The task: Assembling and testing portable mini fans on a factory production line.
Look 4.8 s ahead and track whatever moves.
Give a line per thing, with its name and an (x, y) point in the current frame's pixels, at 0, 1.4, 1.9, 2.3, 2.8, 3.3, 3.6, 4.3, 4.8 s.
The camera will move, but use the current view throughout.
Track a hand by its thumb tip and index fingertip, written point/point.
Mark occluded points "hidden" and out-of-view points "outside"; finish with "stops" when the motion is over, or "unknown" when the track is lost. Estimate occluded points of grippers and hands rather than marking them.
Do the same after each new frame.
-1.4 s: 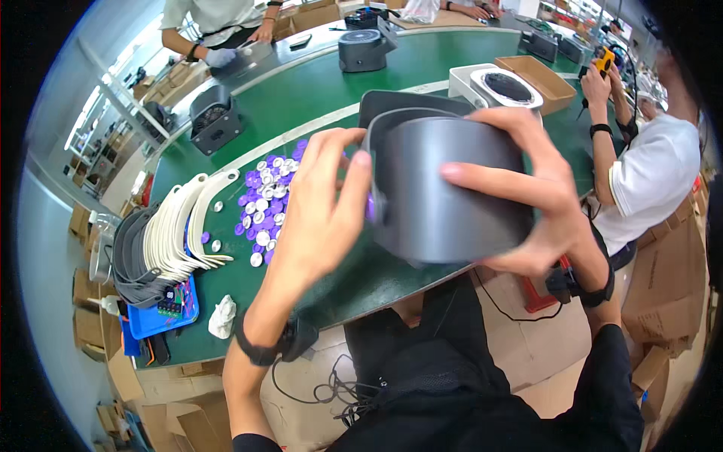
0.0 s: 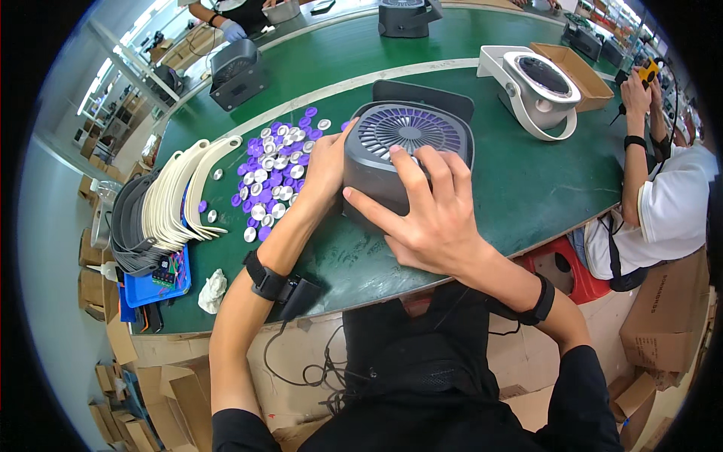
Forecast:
gray and purple mini fan: (407, 153) (394, 165) (405, 174) (415, 170) (419, 166) (412, 171) (411, 165) (396, 158) (396, 158)
gray curved handle strap: (409, 104) (460, 74) (447, 93) (456, 102) (441, 104) (467, 129) (464, 128) (451, 6) (344, 45)
purple round cap: hidden (430, 210) (427, 220) (441, 215) (435, 222) (433, 216) (424, 217) (377, 138) (294, 253)
left hand: (354, 121)/(364, 144) (382, 74)/(384, 54) (381, 100)/(384, 79) (381, 117)/(387, 89) (377, 113)/(384, 90) (416, 199)/(413, 97) (417, 185)/(401, 97) (307, 137)/(334, 135) (268, 149)/(281, 153)
right hand: (393, 212)/(362, 186) (444, 183)/(453, 169) (436, 224)/(450, 198) (444, 227)/(457, 197) (429, 235)/(451, 222) (434, 230)/(456, 211) (426, 226)/(451, 217) (381, 156)/(392, 135) (314, 156)/(298, 122)

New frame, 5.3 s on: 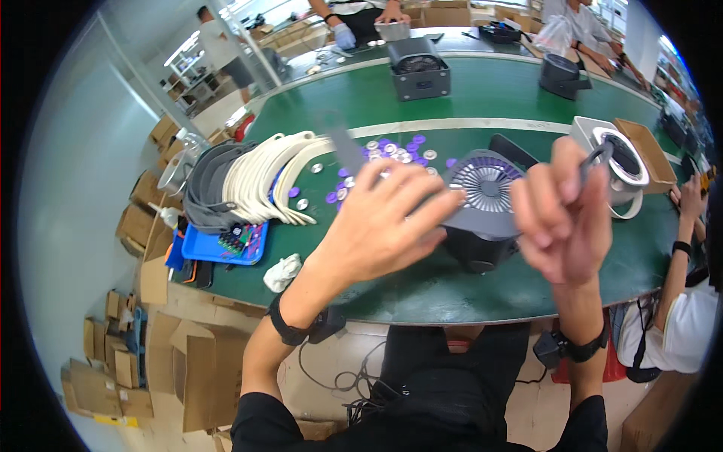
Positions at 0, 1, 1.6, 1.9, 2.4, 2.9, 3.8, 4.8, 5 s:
gray and purple mini fan: (488, 203) (488, 203) (488, 203) (488, 203) (488, 203) (488, 203) (508, 222) (351, 82) (327, 97)
gray curved handle strap: (348, 149) (215, 155) (213, 155) (201, 147) (204, 151) hidden hidden hidden hidden
left hand: (427, 233)/(458, 191) (212, 180)/(205, 177) (204, 182)/(190, 173) (185, 174)/(175, 167) (196, 179)/(179, 168) (403, 219)/(451, 164) (440, 293)/(490, 242) (330, 71)/(329, 93) (308, 94)/(311, 118)
right hand: (598, 163)/(561, 186) (534, 223)/(524, 222) (544, 254)/(539, 254) (541, 261)/(536, 261) (541, 259)/(537, 258) (538, 258)/(534, 255) (511, 280)/(535, 253) (531, 281)/(533, 275) (527, 283)/(530, 277)

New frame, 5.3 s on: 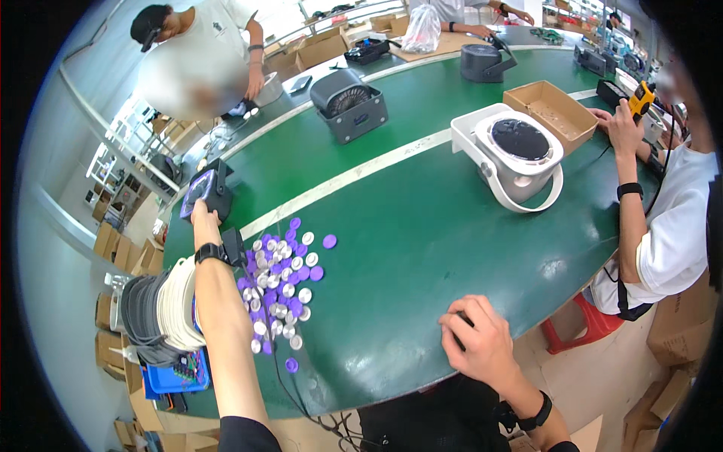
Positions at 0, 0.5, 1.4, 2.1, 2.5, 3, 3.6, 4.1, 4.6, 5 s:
gray and purple mini fan: (208, 193) (241, 182) stops
gray and purple mini fan: hidden hidden outside outside hidden (542, 401) (382, 254) (366, 250) (347, 257) (343, 250)
left hand: (202, 208)/(197, 198) (281, 324)/(296, 304) (428, 396)/(437, 330) (420, 401)/(429, 333) (393, 360)/(426, 333) (378, 396)/(390, 355) (391, 301)/(327, 219) (359, 305)/(318, 222) (336, 321)/(320, 235) (343, 316)/(328, 238)

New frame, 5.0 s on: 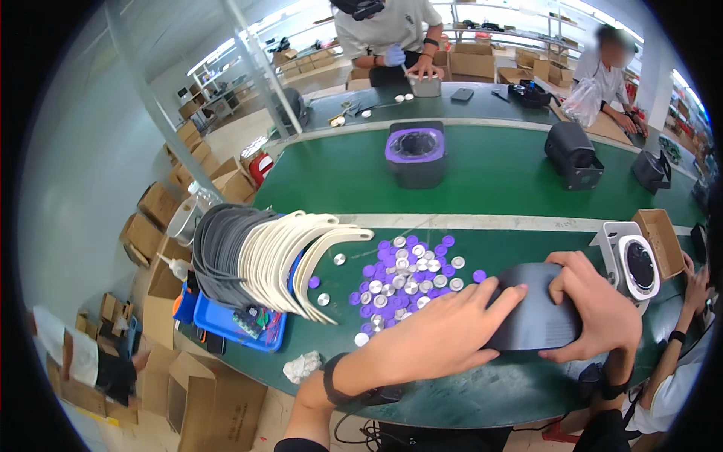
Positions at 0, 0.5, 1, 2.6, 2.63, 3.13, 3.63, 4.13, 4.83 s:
gray and purple mini fan: (531, 307) (533, 302) (519, 287) (516, 283) (516, 282) (520, 291) (517, 305) (516, 325) (513, 331)
left hand: (493, 355)/(513, 287) (506, 313)/(514, 249) (505, 265)/(495, 225) (525, 301)/(520, 233) (525, 303)/(522, 234) (522, 307)/(522, 245) (511, 321)/(518, 262) (501, 282)/(512, 273) (511, 306)/(524, 260)
right hand: (547, 351)/(558, 297) (532, 308)/(539, 258) (535, 247)/(529, 236) (543, 239)/(533, 227) (543, 241)/(534, 228) (547, 255)/(532, 238) (531, 283)/(527, 243) (522, 314)/(513, 268) (520, 322)/(510, 269)

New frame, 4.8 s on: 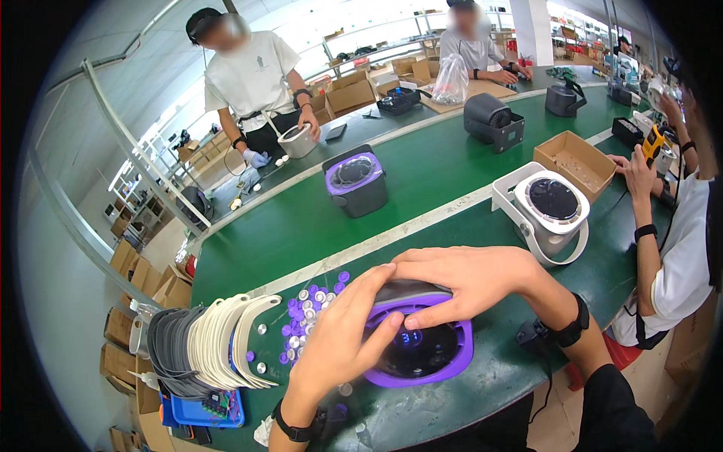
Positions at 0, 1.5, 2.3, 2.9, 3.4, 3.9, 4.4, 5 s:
gray and purple mini fan: (416, 336) (400, 326) (398, 326) (406, 330) (253, 179) (237, 245) (278, 228) (278, 228)
left hand: (396, 315)/(388, 267) (379, 313)/(365, 272) (391, 327)/(381, 275) (399, 362)/(355, 271) (225, 179)/(232, 190) (219, 243)/(220, 247) (320, 260)/(314, 230) outside/(440, 450)
right hand: (413, 326)/(388, 279) (475, 412)/(475, 388) (451, 350)/(458, 336) (466, 349)/(464, 329) (489, 341)/(470, 319) (465, 321)/(467, 297) (455, 328)/(448, 303) (626, 381)/(630, 383)

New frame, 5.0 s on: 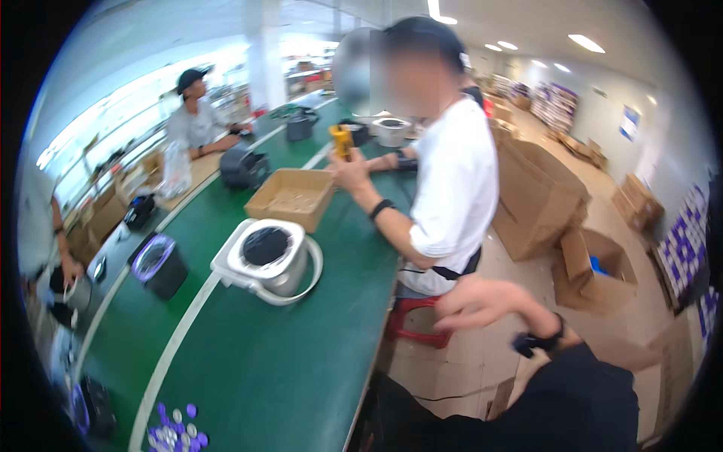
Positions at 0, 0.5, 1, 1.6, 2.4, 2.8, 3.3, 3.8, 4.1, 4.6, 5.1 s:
gray and purple mini fan: (604, 394) (604, 394) (604, 394) (606, 387) (569, 309) (329, 362) (196, 361) (186, 365) (190, 360) (177, 354) (187, 359)
left hand: outside outside outside (385, 432)/(384, 424) outside outside/(226, 413) (203, 390)/(126, 335) (205, 399)/(132, 346) (167, 413)/(130, 350) (189, 422)/(147, 361) (197, 408)/(144, 337)
right hand: (447, 330)/(458, 325) (601, 345)/(604, 351) (574, 437)/(573, 444) (596, 405)/(619, 394) (591, 353)/(615, 310) (377, 436)/(312, 409) (193, 374)/(150, 350) (202, 391)/(160, 360) (205, 395)/(172, 364) (211, 412)/(179, 392) (219, 413)/(193, 394)

